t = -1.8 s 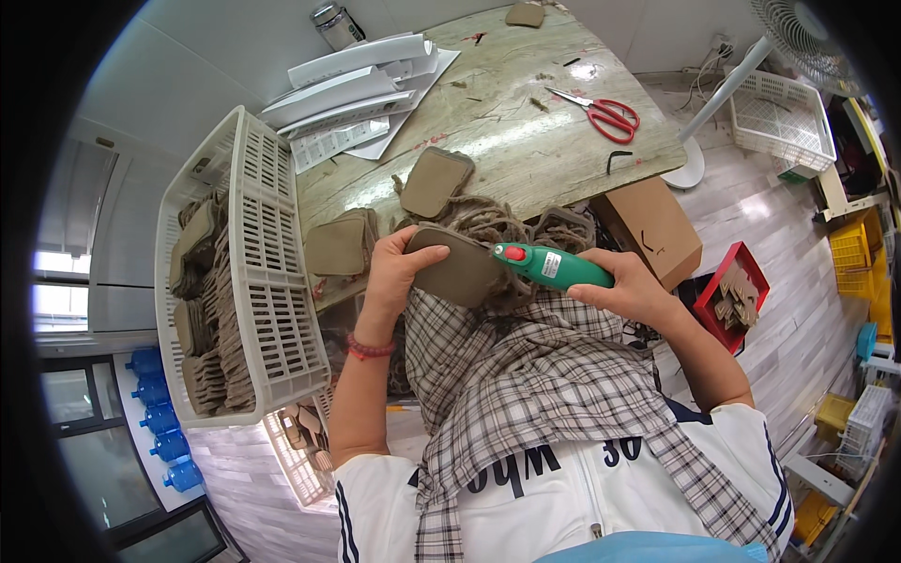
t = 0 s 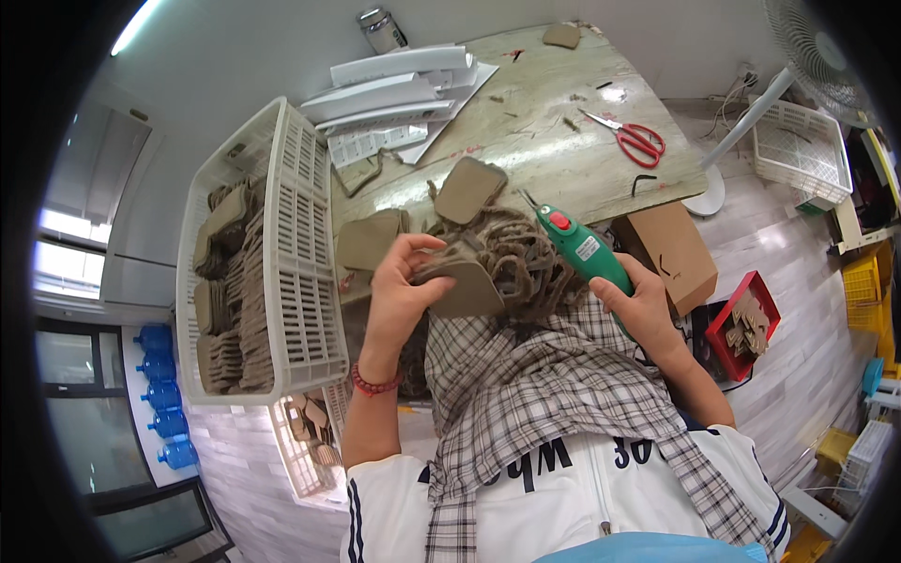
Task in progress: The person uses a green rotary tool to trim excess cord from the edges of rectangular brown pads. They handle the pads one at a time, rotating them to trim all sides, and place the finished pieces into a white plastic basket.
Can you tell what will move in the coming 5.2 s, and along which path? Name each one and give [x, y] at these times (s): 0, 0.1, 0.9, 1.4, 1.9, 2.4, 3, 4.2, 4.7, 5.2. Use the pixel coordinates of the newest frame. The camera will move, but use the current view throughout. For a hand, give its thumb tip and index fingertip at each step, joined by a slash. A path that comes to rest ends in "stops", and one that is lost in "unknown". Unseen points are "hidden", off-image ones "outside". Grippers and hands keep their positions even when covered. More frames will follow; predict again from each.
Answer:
green rotary trimming tool: [584, 251] [561, 280] [567, 336] [558, 338] [547, 331] [586, 284] [599, 264] [571, 232] [579, 217] [600, 248]
rectangular brown pad: [460, 286] [480, 342] [470, 335] [478, 354] [463, 356] [368, 237] stops
rectangular brown pad: [469, 190] [469, 190] [469, 190] [469, 190] [469, 190] [469, 190] [478, 182] [475, 178] [505, 200] [495, 232]
left hand: [451, 282]/[442, 250] [472, 320]/[470, 304] [467, 325]/[464, 314] [478, 337]/[481, 325] [472, 345]/[489, 283] [344, 240]/[317, 231] [472, 201]/[444, 187] [496, 197]/[465, 177] [522, 223]/[497, 199] [488, 255]/[485, 214]
right hand: [593, 285]/[596, 265] [576, 314]/[579, 286] [587, 367]/[587, 323] [582, 370]/[576, 319] [574, 362]/[566, 315] [602, 320]/[604, 291] [609, 298]/[613, 279] [577, 263]/[583, 248] [584, 248]/[588, 236] [614, 280]/[617, 255]

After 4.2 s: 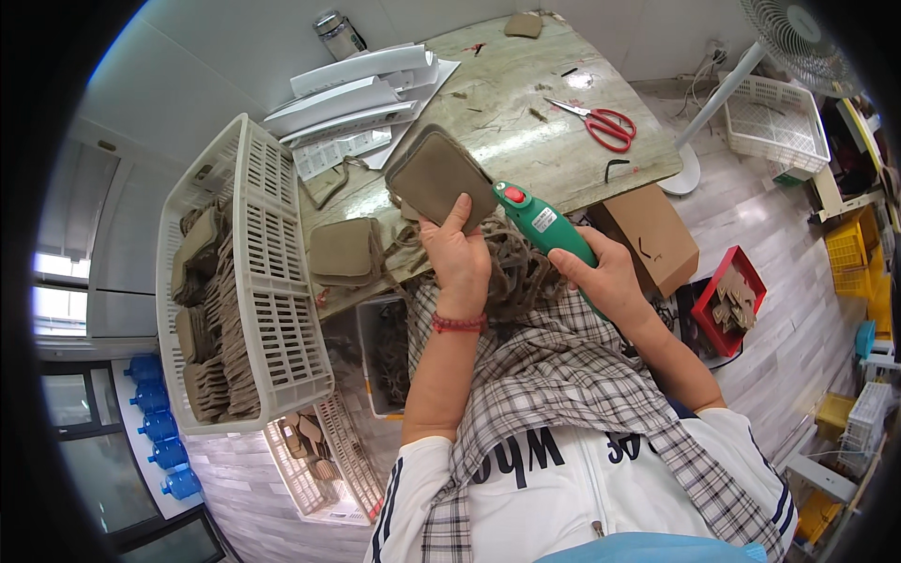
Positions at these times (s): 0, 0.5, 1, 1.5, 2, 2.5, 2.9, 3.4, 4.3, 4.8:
green rotary trimming tool: [545, 225] [552, 209] [576, 239] [553, 247] [557, 261] [548, 273] [545, 281] [535, 283] [575, 245] [571, 243]
rectangular brown pad: [441, 179] [474, 199] [466, 233] [484, 259] [446, 264] [436, 279] [441, 287] [469, 305] [331, 244] [331, 244]
left hand: [465, 196]/[432, 178] [494, 220]/[467, 198] [462, 256]/[456, 214] [477, 280]/[477, 233] [432, 265]/[430, 250] [417, 264]/[417, 251] [428, 272]/[427, 259] [463, 289]/[464, 279] [424, 200]/[402, 186] [428, 188]/[415, 185]
right hand: [553, 257]/[558, 241] [559, 242]/[563, 228] [593, 272]/[594, 245] [568, 278]/[572, 253] [574, 285]/[573, 268] [570, 294]/[567, 282] [569, 307]/[566, 282] [558, 311]/[556, 281] [590, 272]/[589, 263] [582, 271]/[585, 259]

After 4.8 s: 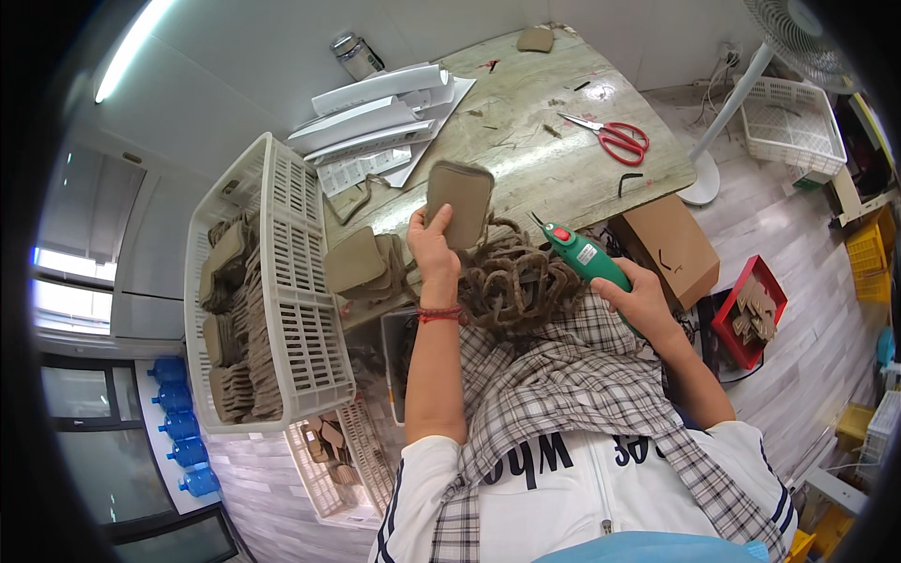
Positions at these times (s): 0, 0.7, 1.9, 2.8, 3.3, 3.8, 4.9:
green rotary trimming tool: [586, 258] [565, 252] [585, 242] [576, 269] [569, 288] [556, 292] [520, 182]
rectangular brown pad: [459, 204] [460, 184] [489, 232] [499, 287] [474, 295] [490, 309] [374, 258]
stack of trimmed brown pads: [369, 273] [369, 273] [369, 273] [369, 273] [369, 273] [369, 273] [385, 264]
left hand: [448, 205]/[436, 202] [464, 202]/[447, 188] [487, 250]/[478, 225] [484, 292]/[482, 269] [463, 279]/[459, 272] [488, 294]/[484, 284] [359, 256]/[337, 249]
right hand: [596, 285]/[599, 273] [573, 284]/[580, 267] [598, 275]/[602, 258] [591, 295]/[594, 280] [589, 311]/[590, 289] [576, 316]/[577, 291] [538, 204]/[541, 168]

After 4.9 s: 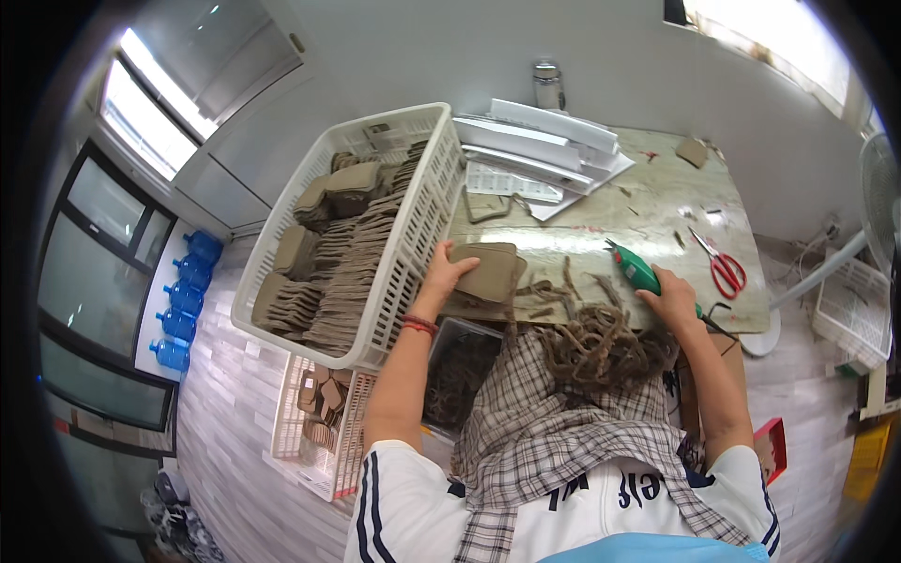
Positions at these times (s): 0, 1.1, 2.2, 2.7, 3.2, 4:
green rotary trimming tool: [636, 270] [655, 281] stops
stack of trimmed brown pads: [487, 279] [510, 292] [516, 269] [519, 265] [374, 194] [322, 262]
left hand: [474, 260]/[454, 243] [506, 313]/[477, 257] [498, 280]/[500, 240] [504, 274]/[508, 234] [346, 200]/[349, 165] [296, 276]/[318, 232]
right hand: [640, 294]/[655, 266] [519, 304]/[519, 247] [517, 290]/[505, 229] [521, 290]/[522, 222] [522, 253]/[529, 191] [553, 270]/[550, 249]

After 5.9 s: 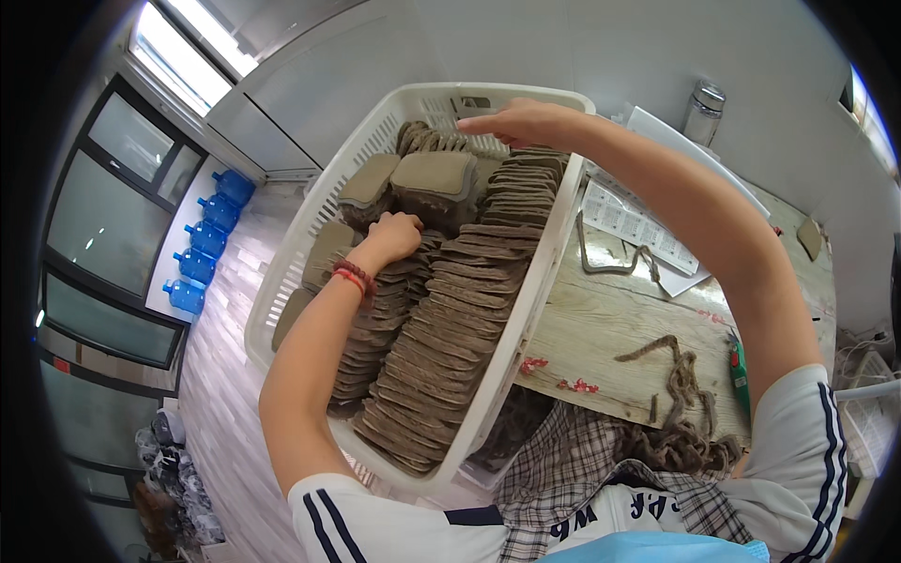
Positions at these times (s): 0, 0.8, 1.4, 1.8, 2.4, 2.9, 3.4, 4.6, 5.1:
tall stack of untrimmed brown pads: [434, 187] [438, 192] [437, 197] [436, 204] [435, 208] [437, 208] [444, 192] [693, 316] [693, 316]
left hand: [415, 232]/[420, 224] [426, 254]/[431, 235] [428, 256]/[431, 240] [430, 259]/[430, 247] [429, 263]/[429, 254] [429, 264]/[427, 256] [430, 261]/[433, 245] [423, 265]/[434, 245] [430, 266]/[439, 245]
right hand: [466, 130]/[506, 142] [422, 175]/[441, 194] [422, 185]/[441, 204] [425, 198]/[437, 205] [425, 203]/[438, 203] [424, 207]/[439, 205] [432, 187]/[441, 186] [711, 230]/[694, 205] [468, 231]/[475, 211]

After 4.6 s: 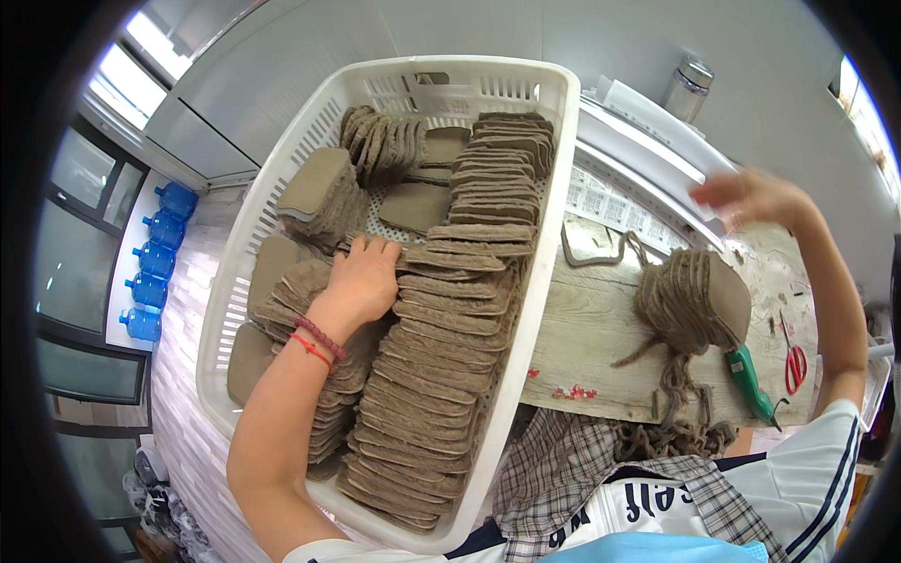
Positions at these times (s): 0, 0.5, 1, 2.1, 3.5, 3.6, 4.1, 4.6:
small stack of untrimmed brown pads: [414, 207] [403, 212] [403, 180] [427, 181] [553, 102] [572, 98] [686, 110] [711, 393]
left hand: [382, 277]/[391, 251] [390, 278]/[397, 251] [395, 271]/[397, 255] [393, 272]/[397, 250] [367, 250]/[382, 226] [365, 249]/[376, 228] [344, 273]/[339, 253] [384, 300]/[382, 254]
right hand: [717, 223]/[687, 190] [428, 230]/[433, 206] [401, 183]/[411, 162] [422, 179]/[432, 167] [570, 104]/[556, 57] [589, 102]/[575, 55] [710, 117]/[691, 76] [716, 402]/[707, 354]

